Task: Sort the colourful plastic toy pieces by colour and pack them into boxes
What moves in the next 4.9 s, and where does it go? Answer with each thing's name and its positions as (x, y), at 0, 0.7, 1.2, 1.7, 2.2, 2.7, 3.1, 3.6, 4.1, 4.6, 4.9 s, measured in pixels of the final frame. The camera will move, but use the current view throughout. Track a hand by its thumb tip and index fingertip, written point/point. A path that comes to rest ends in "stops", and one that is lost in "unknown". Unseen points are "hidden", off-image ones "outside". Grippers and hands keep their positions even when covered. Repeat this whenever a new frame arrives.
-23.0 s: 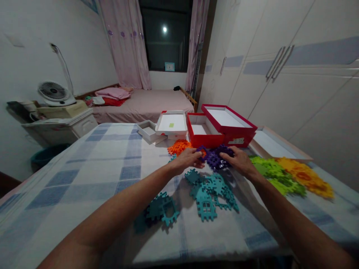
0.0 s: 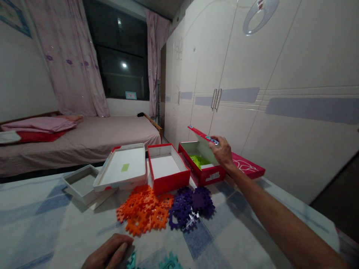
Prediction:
red printed box lid: (203, 136) (197, 152) (198, 155) (199, 158) stops
bunch of purple toy pieces: (203, 200) (203, 200) (203, 200) (195, 199) (210, 201) (178, 156) (161, 172) stops
bunch of purple toy pieces: hidden hidden hidden hidden hidden (186, 201) (184, 205) (185, 209) (195, 211) (189, 154) (165, 173)
right hand: (211, 142)/(210, 138) (196, 162)/(197, 156) (198, 169)/(195, 161) (191, 206)/(193, 188) (206, 203)/(206, 195) (176, 152)/(181, 143) (182, 217)/(183, 190) (185, 228)/(181, 199) (192, 218)/(189, 205) (180, 157)/(186, 152) (186, 158)/(187, 157)

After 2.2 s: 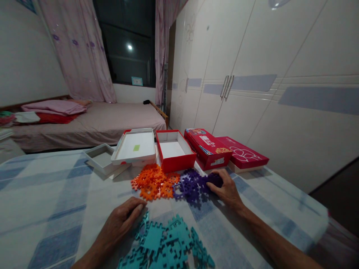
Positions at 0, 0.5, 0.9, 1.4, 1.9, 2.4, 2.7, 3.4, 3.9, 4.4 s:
bunch of purple toy pieces: (213, 180) (186, 140) (170, 153) stops
bunch of purple toy pieces: hidden (193, 177) (190, 181) (191, 185) (200, 187) (198, 137) (175, 153) stops
bunch of purple toy pieces: hidden (214, 176) (214, 176) (214, 176) (214, 176) (214, 176) (214, 176) (213, 174) (206, 195) (207, 186)
right hand: (210, 182)/(211, 175) (185, 135)/(190, 128) (188, 191)/(189, 171) (190, 200)/(187, 177) (196, 192)/(194, 182) (189, 140)/(194, 136) (194, 142)/(195, 141) (211, 179)/(212, 169) (205, 205)/(203, 195) (206, 189)/(205, 187)

